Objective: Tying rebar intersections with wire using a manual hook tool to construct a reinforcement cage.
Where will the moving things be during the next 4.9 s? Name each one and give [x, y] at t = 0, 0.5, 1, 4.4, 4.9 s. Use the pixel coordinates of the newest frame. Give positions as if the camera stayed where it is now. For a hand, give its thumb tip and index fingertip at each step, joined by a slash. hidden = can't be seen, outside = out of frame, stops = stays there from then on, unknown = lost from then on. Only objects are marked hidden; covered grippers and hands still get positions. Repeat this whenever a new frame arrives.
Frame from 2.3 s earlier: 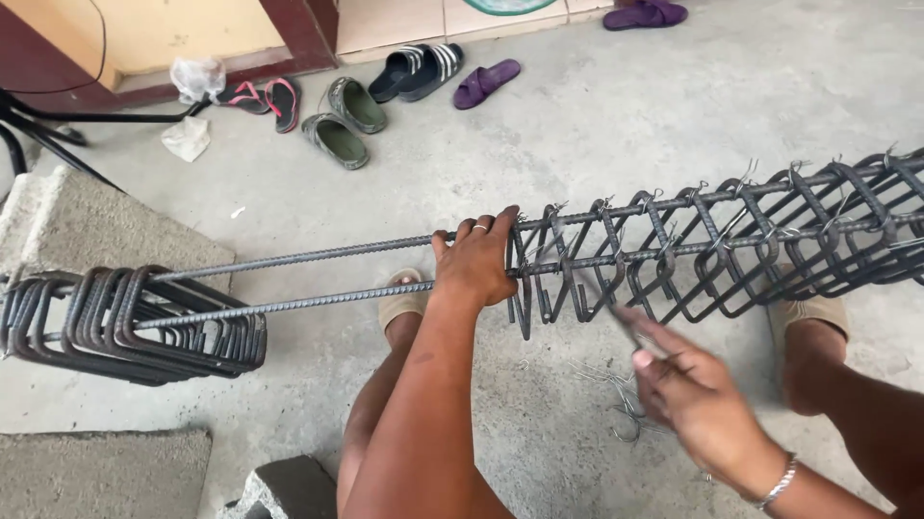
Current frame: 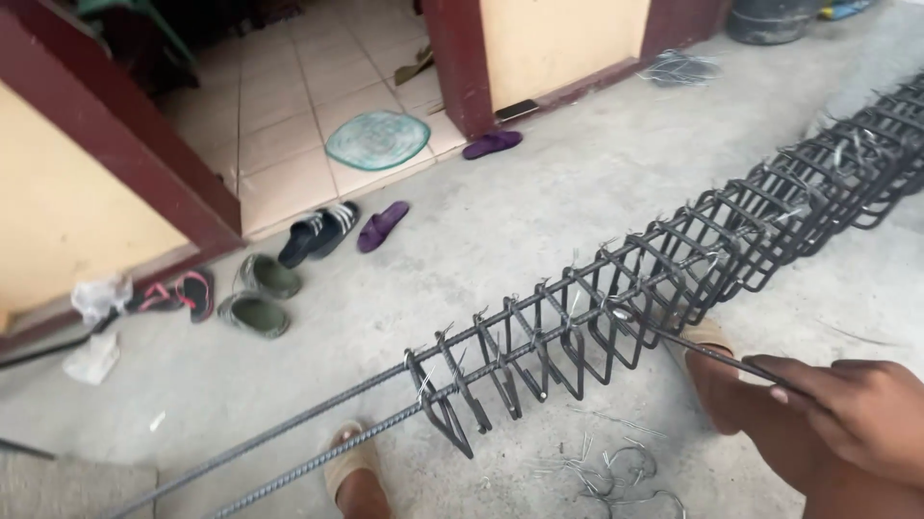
metal rebar tying hook: [729, 360] [686, 382] [648, 415] hidden hidden
rectangular rebar stirrup: hidden outside [273, 485] [414, 421] [409, 424]
right hand: [795, 403]/[768, 368] [757, 415]/[724, 386] [714, 434]/[684, 409] unknown

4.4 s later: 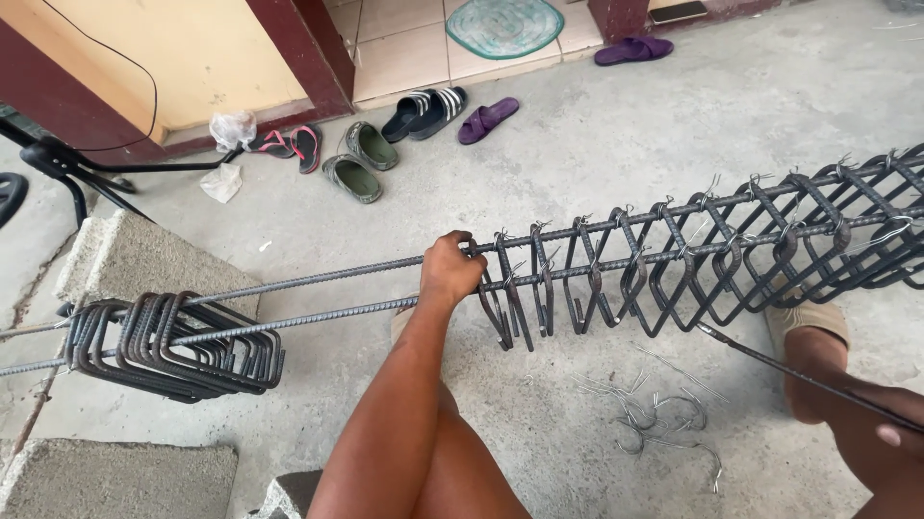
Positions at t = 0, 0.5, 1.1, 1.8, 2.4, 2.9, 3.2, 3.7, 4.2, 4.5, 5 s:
rectangular rebar stirrup: [488, 296] [483, 297] [467, 293] stops
bunch of tie wires: [650, 414] [650, 414] [650, 414] [650, 414] [660, 412] [690, 403] [737, 379] [700, 371] [774, 370] [796, 383] [666, 400]
left hand: [480, 260]/[473, 241] [475, 265]/[467, 238] [595, 376]/[619, 361] [615, 449]/[632, 418] [645, 428]/[646, 423] [710, 417]/[713, 409] [763, 414]/[767, 397] [726, 411]/[724, 407] [813, 427]/[812, 411] [823, 422]/[830, 414] [742, 354]/[755, 358]

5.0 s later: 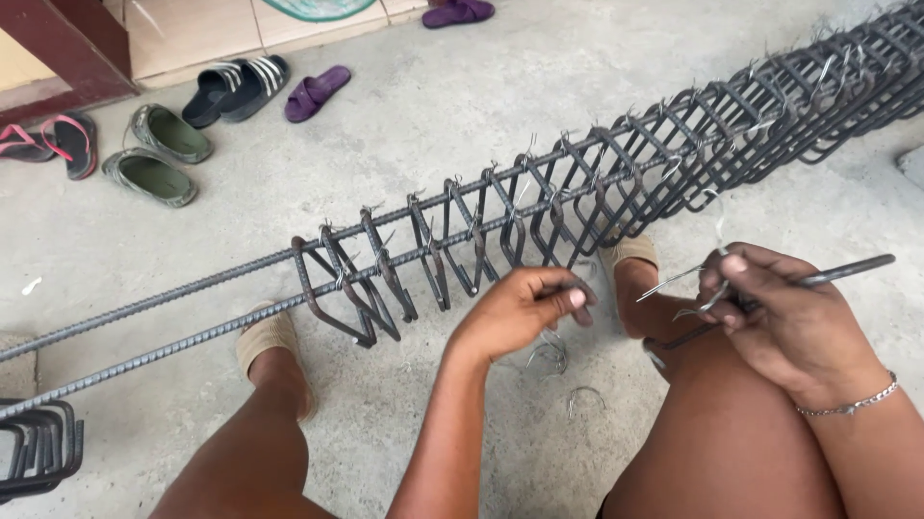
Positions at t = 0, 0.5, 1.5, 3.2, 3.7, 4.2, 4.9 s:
metal rebar tying hook: [765, 296] [748, 310] [720, 317] hidden hidden [729, 366] [726, 369]
bunch of tie wires: [543, 350] [543, 350] [543, 350] [543, 350] [543, 350] [543, 350] [521, 354]
bent tie wire: [671, 284] [599, 273] [533, 246] hidden hidden hidden hidden
left hand: [583, 300]/[594, 301] [565, 279]/[585, 272] [536, 258]/[551, 251] [463, 430]/[455, 431] [467, 336]/[471, 323] [480, 360]/[480, 358] [527, 392]/[530, 387]
right hand: [732, 264]/[714, 270] [680, 301]/[662, 306] [658, 317]/[633, 305] unknown

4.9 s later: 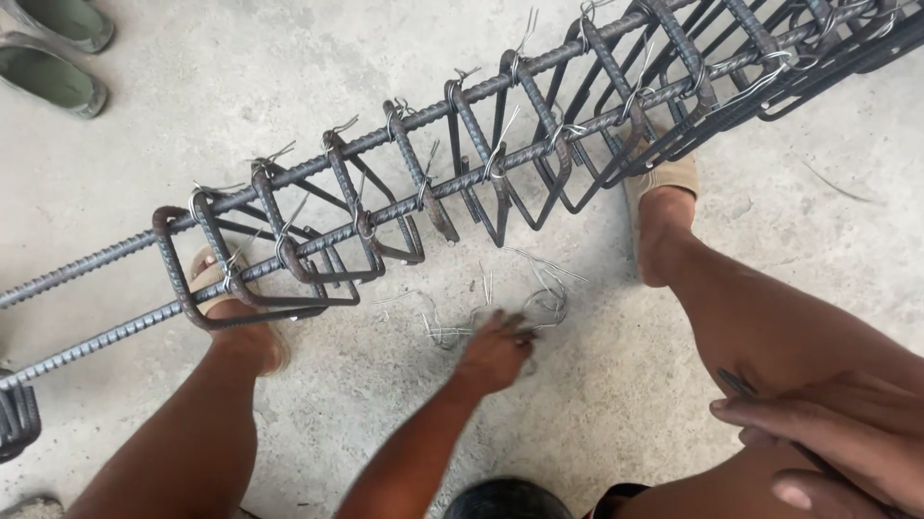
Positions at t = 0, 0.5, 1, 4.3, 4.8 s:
metal rebar tying hook: [794, 440] [774, 443] [854, 453] hidden outside
bunch of tie wires: [520, 310] [511, 321] [468, 337] hidden hidden
left hand: [522, 362]/[527, 352] [578, 311]/[591, 302] [473, 372]/[480, 365] unknown
right hand: [767, 486]/[722, 417] [749, 470]/[712, 416] [757, 434]/[710, 378] outside outside

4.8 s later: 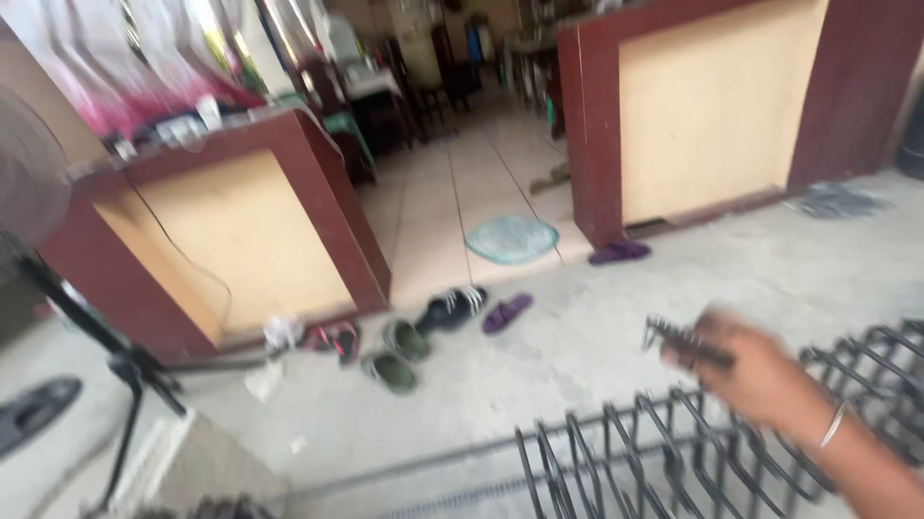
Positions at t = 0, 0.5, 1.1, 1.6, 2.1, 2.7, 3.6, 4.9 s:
metal rebar tying hook: [690, 346] [636, 372] [587, 384] [596, 410] [582, 385] [591, 376] [602, 371] [549, 420]
rectangular rebar stirrup: [530, 476] [530, 476] [520, 447] [520, 456] [524, 460] [518, 458] [509, 457] [487, 419]
bent tie wire: hidden hidden [484, 398] [486, 406] [499, 409] [495, 409] [469, 416] [498, 423]
right hand: [673, 355]/[668, 352] [652, 398]/[619, 358] [623, 474]/[620, 457] [626, 484]/[621, 460] [603, 466]/[603, 443] [615, 464]/[616, 439] [624, 455]/[621, 429] [566, 489]/[563, 458]

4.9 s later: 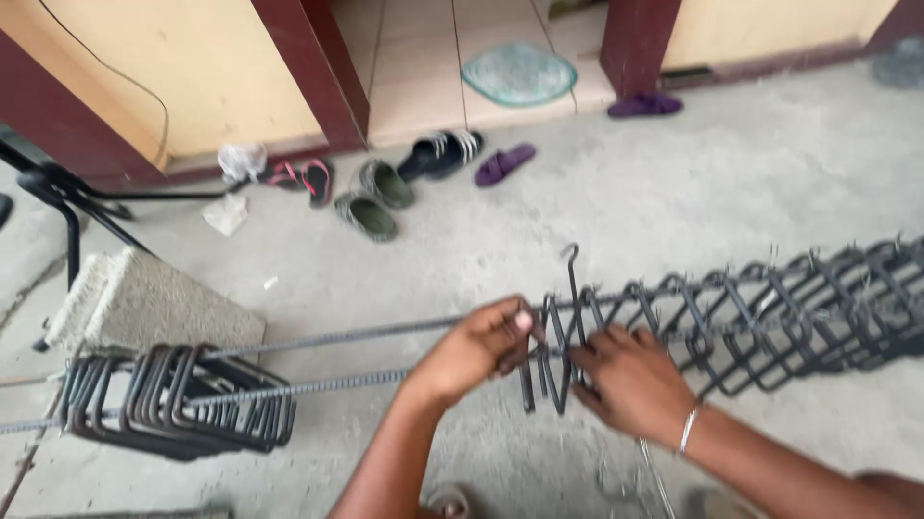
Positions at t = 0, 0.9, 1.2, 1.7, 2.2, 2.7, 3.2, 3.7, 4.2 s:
metal rebar tying hook: [577, 317] [583, 298] stops
bent tie wire: [527, 317] [603, 346] [607, 372] [615, 393] [609, 374] [601, 344] [596, 346] [596, 335] [622, 385]
left hand: [527, 315]/[534, 339] [589, 346]/[597, 379] [586, 378]/[583, 398] [591, 388]/[595, 405] [593, 371]/[590, 389] [583, 349]/[585, 360] [574, 356]/[587, 364] [590, 335]/[589, 347] [607, 385]/[616, 403]
right hand: [578, 387]/[578, 355] [624, 368]/[625, 386] [630, 381]/[638, 399] [636, 388]/[625, 395] [629, 382]/[622, 386] [632, 354]/[618, 352] [638, 360]/[612, 361] [630, 331]/[616, 340] [641, 385]/[621, 392]

